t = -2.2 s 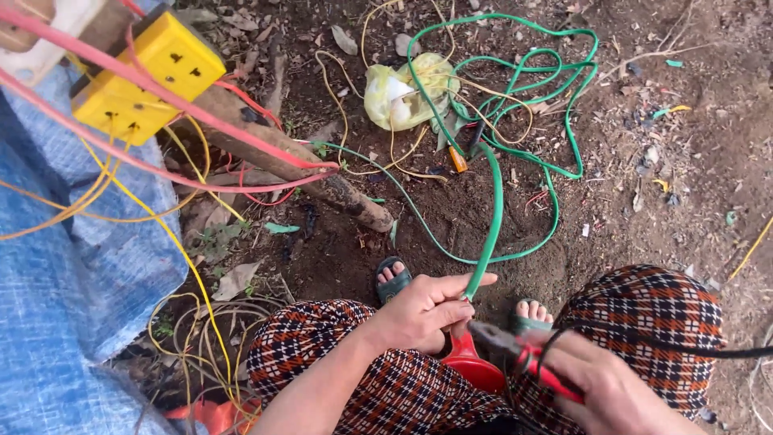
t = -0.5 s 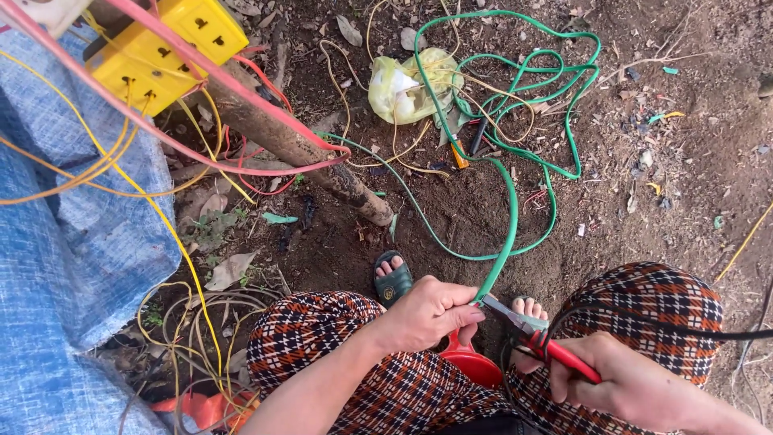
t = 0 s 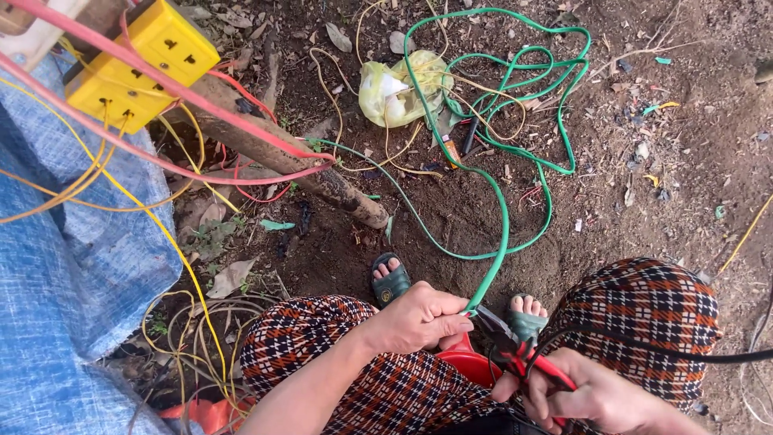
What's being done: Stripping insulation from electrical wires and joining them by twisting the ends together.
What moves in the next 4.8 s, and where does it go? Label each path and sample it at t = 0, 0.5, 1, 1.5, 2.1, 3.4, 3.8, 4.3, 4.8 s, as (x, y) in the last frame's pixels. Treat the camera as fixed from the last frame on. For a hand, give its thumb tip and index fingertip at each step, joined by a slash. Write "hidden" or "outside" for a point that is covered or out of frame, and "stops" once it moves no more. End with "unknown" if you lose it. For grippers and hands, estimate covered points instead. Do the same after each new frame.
red-handled pliers: (522, 354) (535, 326) (553, 340) (533, 306) (523, 300) (535, 289) (545, 282) (533, 281) (498, 277)
green electrical cable: (504, 211) (503, 205) (494, 201) (488, 198) (480, 192) (469, 182) (481, 179) (485, 178) (493, 165)
left hand: (468, 324)/(451, 344) (471, 313)/(498, 295) (472, 308)/(495, 276) (477, 301)/(499, 271) (470, 296)/(490, 278) (467, 274)/(485, 240) (478, 267)/(486, 228) (477, 266)/(479, 237) (443, 245)/(449, 214)
right hand: (557, 414)/(556, 420) (535, 361)/(526, 327) (583, 400)/(569, 388) (553, 327)/(548, 298) (560, 332)/(556, 309) (563, 320)/(559, 286) (584, 316)/(586, 300) (587, 315)/(585, 296) (526, 332)/(504, 314)

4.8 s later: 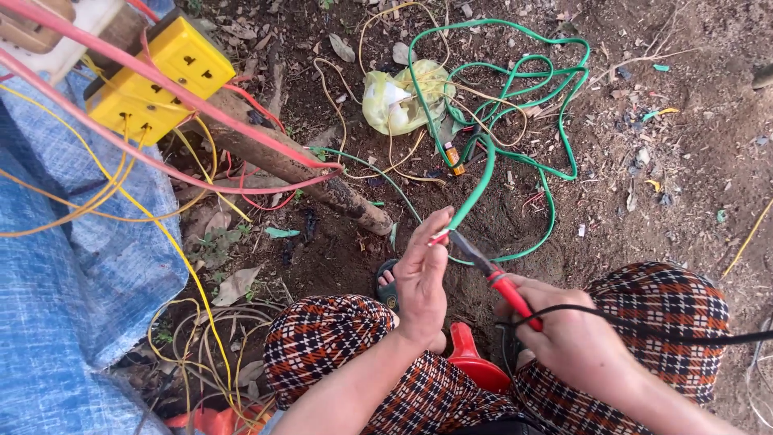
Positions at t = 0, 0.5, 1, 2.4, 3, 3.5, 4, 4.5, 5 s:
red-handled pliers: (498, 278) (459, 281) (501, 273) (528, 280) (473, 275) (505, 259) (532, 238) (548, 244) (509, 231)
green electrical cable: (489, 167) (512, 195) (501, 179) (513, 200) (478, 212) (449, 245) (470, 251) (480, 252) (474, 237)
left hand: (442, 247)/(447, 216) (411, 210)/(435, 218) (449, 218)/(458, 203) (481, 234)/(486, 227) (428, 205)/(442, 214) (436, 197)/(447, 207) (467, 204)/(473, 218) (482, 204)/(486, 224) (459, 182)/(467, 196)
right hand: (527, 331)/(505, 314) (478, 341)/(467, 331) (506, 332)/(497, 282) (564, 328)/(543, 311) (482, 328)/(471, 324) (512, 303)/(509, 267) (556, 259)/(551, 216) (540, 288)/(564, 231) (543, 246)/(549, 241)

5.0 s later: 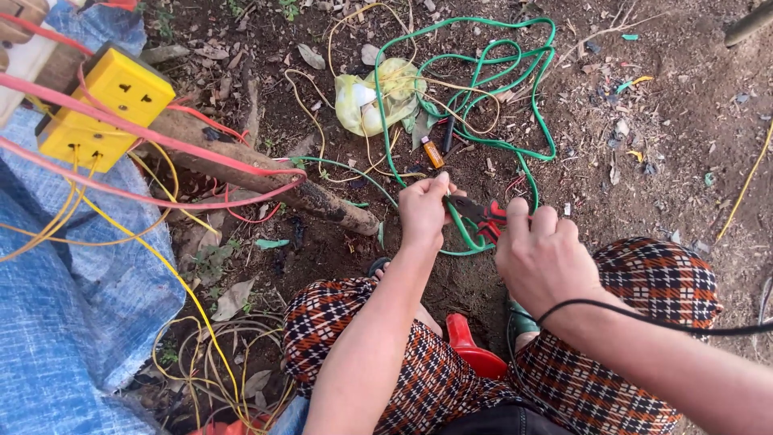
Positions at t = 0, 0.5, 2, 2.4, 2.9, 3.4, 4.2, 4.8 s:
red-handled pliers: (490, 221) (464, 260) (513, 215) (537, 216) (506, 238) (530, 222) (533, 181) (504, 169)
green electrical cable: (463, 230) (440, 202) (473, 224) (482, 220) (474, 217) (461, 229) (427, 203) (445, 187)
left hand: (441, 177)/(451, 190) (387, 152)/(400, 156) (466, 176)/(472, 194) (479, 190)/(493, 179) (464, 193)/(481, 176) (462, 204)/(476, 185) (485, 224)/(492, 212) (479, 231)/(477, 226)
right hand: (524, 233)/(531, 227) (475, 297)/(473, 287) (553, 232)/(558, 225) (553, 256)/(549, 234) (510, 284)/(493, 266) (529, 264)/(537, 233) (508, 230)/(505, 218) (477, 209)/(479, 198)

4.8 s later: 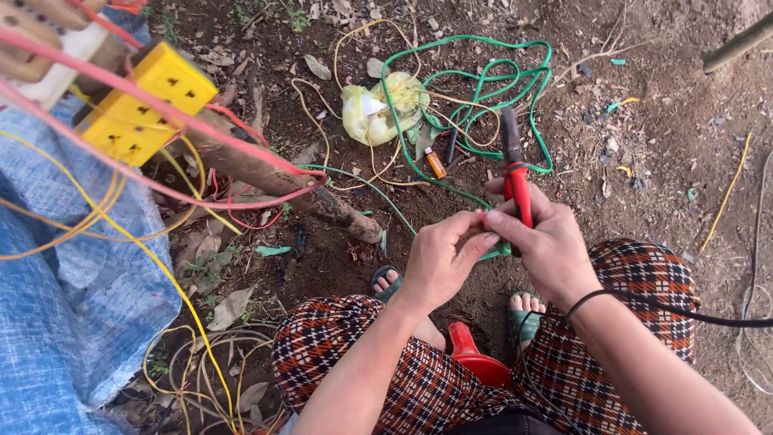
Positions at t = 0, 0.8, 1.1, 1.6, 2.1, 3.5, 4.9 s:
red-handled pliers: (516, 176) (458, 123) (478, 122) (507, 123) (487, 162) (471, 225) (457, 223)
green electrical cable: (459, 193) (387, 180) (374, 175) (444, 194) (343, 193) (344, 185) (344, 192)
left hand: (496, 235)/(491, 231) (428, 198)/(449, 201) (432, 199)/(450, 191) (446, 196)/(481, 194) (375, 176)/(388, 165) (398, 190)/(403, 190) (384, 193)/(405, 203)
right hand: (490, 214)/(491, 204) (441, 186)/(435, 173) (456, 186)/(460, 177) (461, 172)/(468, 172) (487, 202)/(482, 173) (517, 235)/(513, 220) (490, 244)/(473, 215)

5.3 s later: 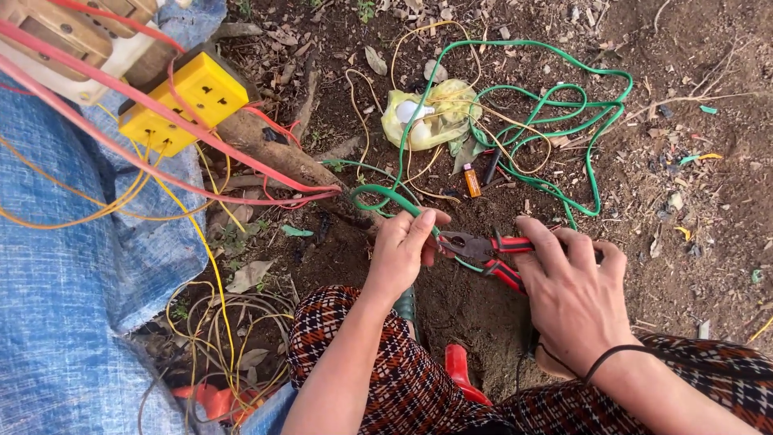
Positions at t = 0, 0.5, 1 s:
red-handled pliers: (493, 255) (493, 261) (487, 275)
green electrical cable: (386, 192) (403, 186) (416, 188)
left hand: (431, 212)/(448, 224) (439, 224)/(450, 231) (443, 233)/(435, 259)
right hand: (536, 286)/(524, 248) (534, 277)/(527, 252) (524, 290)/(529, 285)

